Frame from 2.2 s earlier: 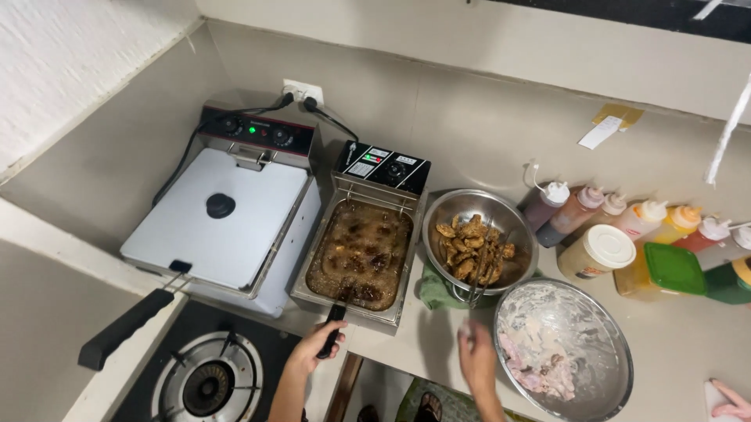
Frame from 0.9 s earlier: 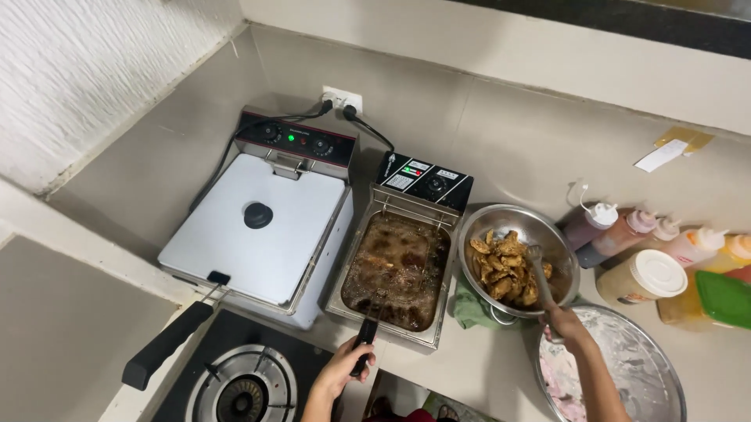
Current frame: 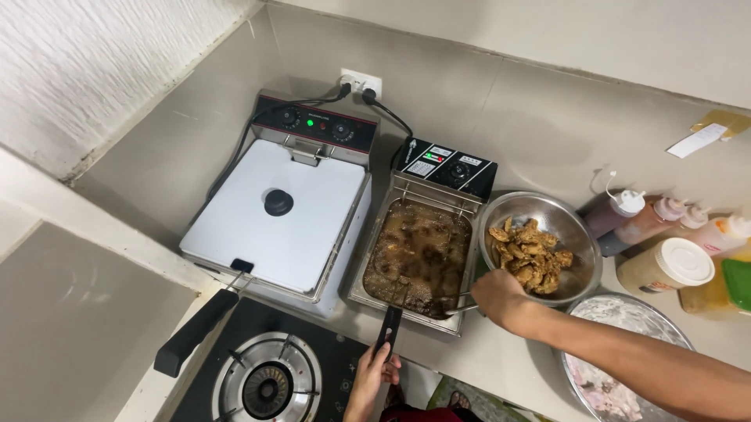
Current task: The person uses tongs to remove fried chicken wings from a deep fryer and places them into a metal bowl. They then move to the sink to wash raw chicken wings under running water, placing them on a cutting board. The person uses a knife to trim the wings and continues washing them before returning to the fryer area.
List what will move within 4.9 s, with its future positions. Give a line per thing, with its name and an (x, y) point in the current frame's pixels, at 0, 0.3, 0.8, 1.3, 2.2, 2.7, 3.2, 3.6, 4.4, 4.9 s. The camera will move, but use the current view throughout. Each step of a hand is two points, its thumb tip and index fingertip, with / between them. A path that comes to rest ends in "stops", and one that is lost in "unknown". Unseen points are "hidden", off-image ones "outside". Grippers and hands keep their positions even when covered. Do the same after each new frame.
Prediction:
metal tongs: (460, 304) (447, 306) (458, 306) (487, 302) (465, 260) (480, 274) (478, 282) (461, 270) (471, 275) (447, 272)
left hand: (387, 344)/(393, 345) (388, 345)/(394, 348) (387, 346)/(393, 347) (381, 344)/(387, 346) (381, 343)/(386, 348) (395, 330)/(389, 334) (404, 329)/(400, 339) (409, 330)/(404, 338) (404, 329)/(407, 340) (405, 326)/(411, 339)
right hand: (500, 303)/(496, 305) (484, 310)/(476, 305) (517, 310)/(514, 312) (536, 310)/(562, 329) (489, 285)/(493, 274) (506, 306)/(511, 288) (506, 287)/(512, 288) (485, 264)/(489, 269) (501, 270)/(505, 278) (478, 266)/(479, 275)

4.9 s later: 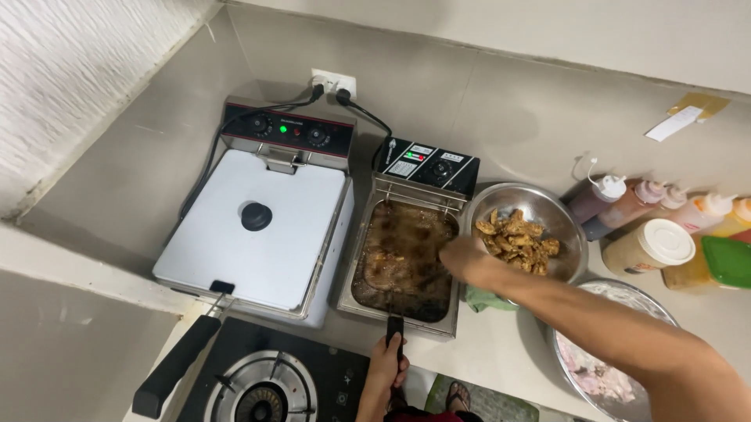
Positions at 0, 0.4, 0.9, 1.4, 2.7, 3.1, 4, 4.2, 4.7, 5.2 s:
metal tongs: (437, 277) (445, 300) (445, 308) (465, 291) (455, 311) (456, 303) (467, 286) (469, 268) (448, 259) (454, 263)
left hand: (398, 334)/(406, 347) (400, 338)/(410, 346) (405, 338)/(413, 345) (403, 342)/(404, 349) (400, 340)/(406, 348) (404, 342)/(410, 349) (397, 349)/(393, 355) stops
right hand: (467, 268)/(469, 277) (494, 324)/(468, 299) (471, 335)/(474, 314) (504, 302)/(490, 273) (514, 346)/(479, 309) (494, 310)/(477, 302) (504, 312)/(504, 289) (499, 294)/(509, 284) (473, 282)/(482, 270) (474, 287)/(489, 308)

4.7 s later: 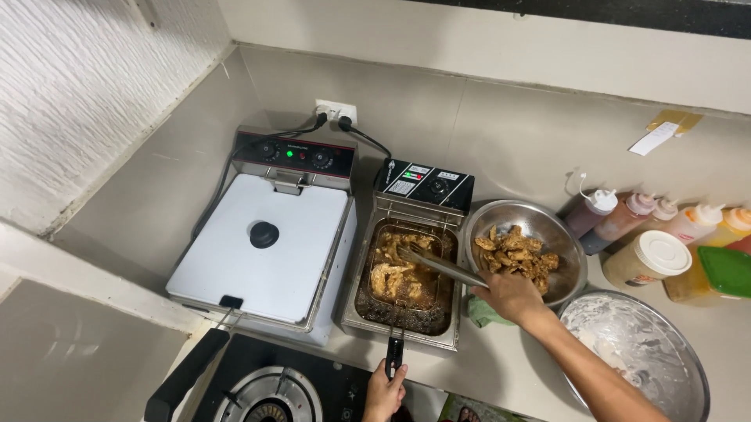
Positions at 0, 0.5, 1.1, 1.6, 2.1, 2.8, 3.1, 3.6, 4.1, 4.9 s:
metal tongs: (448, 268) (455, 272) (454, 267) (454, 278) (455, 272) (469, 282) (474, 274) (473, 291) (469, 310) (446, 306)
right hand: (474, 289)/(482, 278) (475, 295)/(491, 316) (474, 286)/(480, 294) (469, 299)/(480, 298) (481, 302)/(489, 315) (500, 307)/(502, 322) (502, 305)/(514, 327) (500, 319)/(509, 309) (502, 298)/(509, 303) (480, 307)/(476, 306)

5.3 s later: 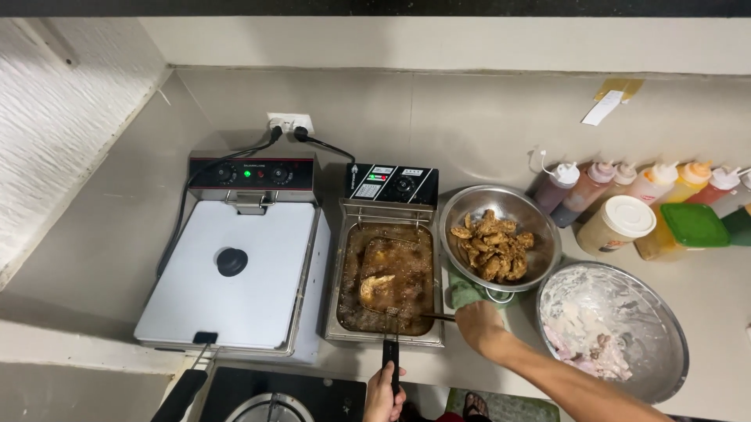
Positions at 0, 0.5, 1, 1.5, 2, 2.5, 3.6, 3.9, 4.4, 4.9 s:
metal tongs: (439, 316) (445, 323) (440, 305) (433, 316) (439, 316) (448, 295) (447, 301) (444, 301) (431, 296) (431, 301)
right hand: (477, 330)/(476, 329) (487, 345)/(480, 328) (476, 310)/(473, 312) (459, 344)/(466, 334) (470, 339)/(477, 323) (482, 315)/(473, 305) (478, 325)/(481, 339) (467, 324)/(477, 323) (446, 309)/(457, 301) (460, 329)/(465, 329)

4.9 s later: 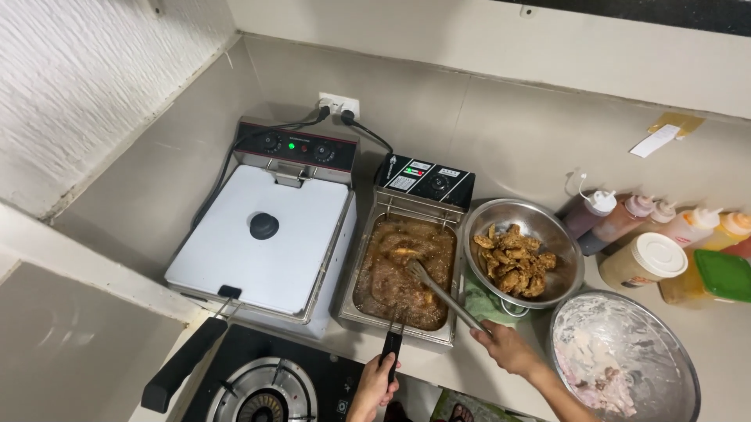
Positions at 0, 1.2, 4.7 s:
metal tongs: (448, 300) (457, 276) hidden
left hand: (392, 354)/(399, 369) (387, 357)/(396, 370) outside
right hand: (473, 332)/(477, 334) (480, 300)/(489, 282) outside

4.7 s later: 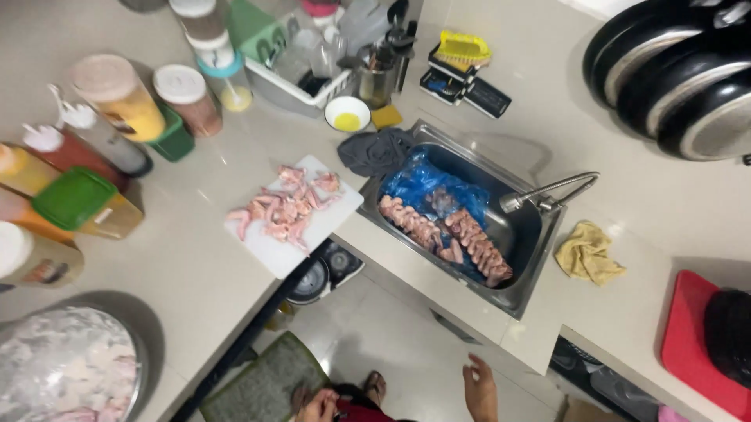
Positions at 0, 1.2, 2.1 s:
raw chicken wing: (452, 252) (429, 224) (402, 208)
left hand: (334, 393)/(335, 396) (419, 245)/(416, 224) (409, 253)/(405, 253)
right hand: (468, 367)/(470, 355) (422, 234)/(434, 235) (393, 210)/(398, 193)

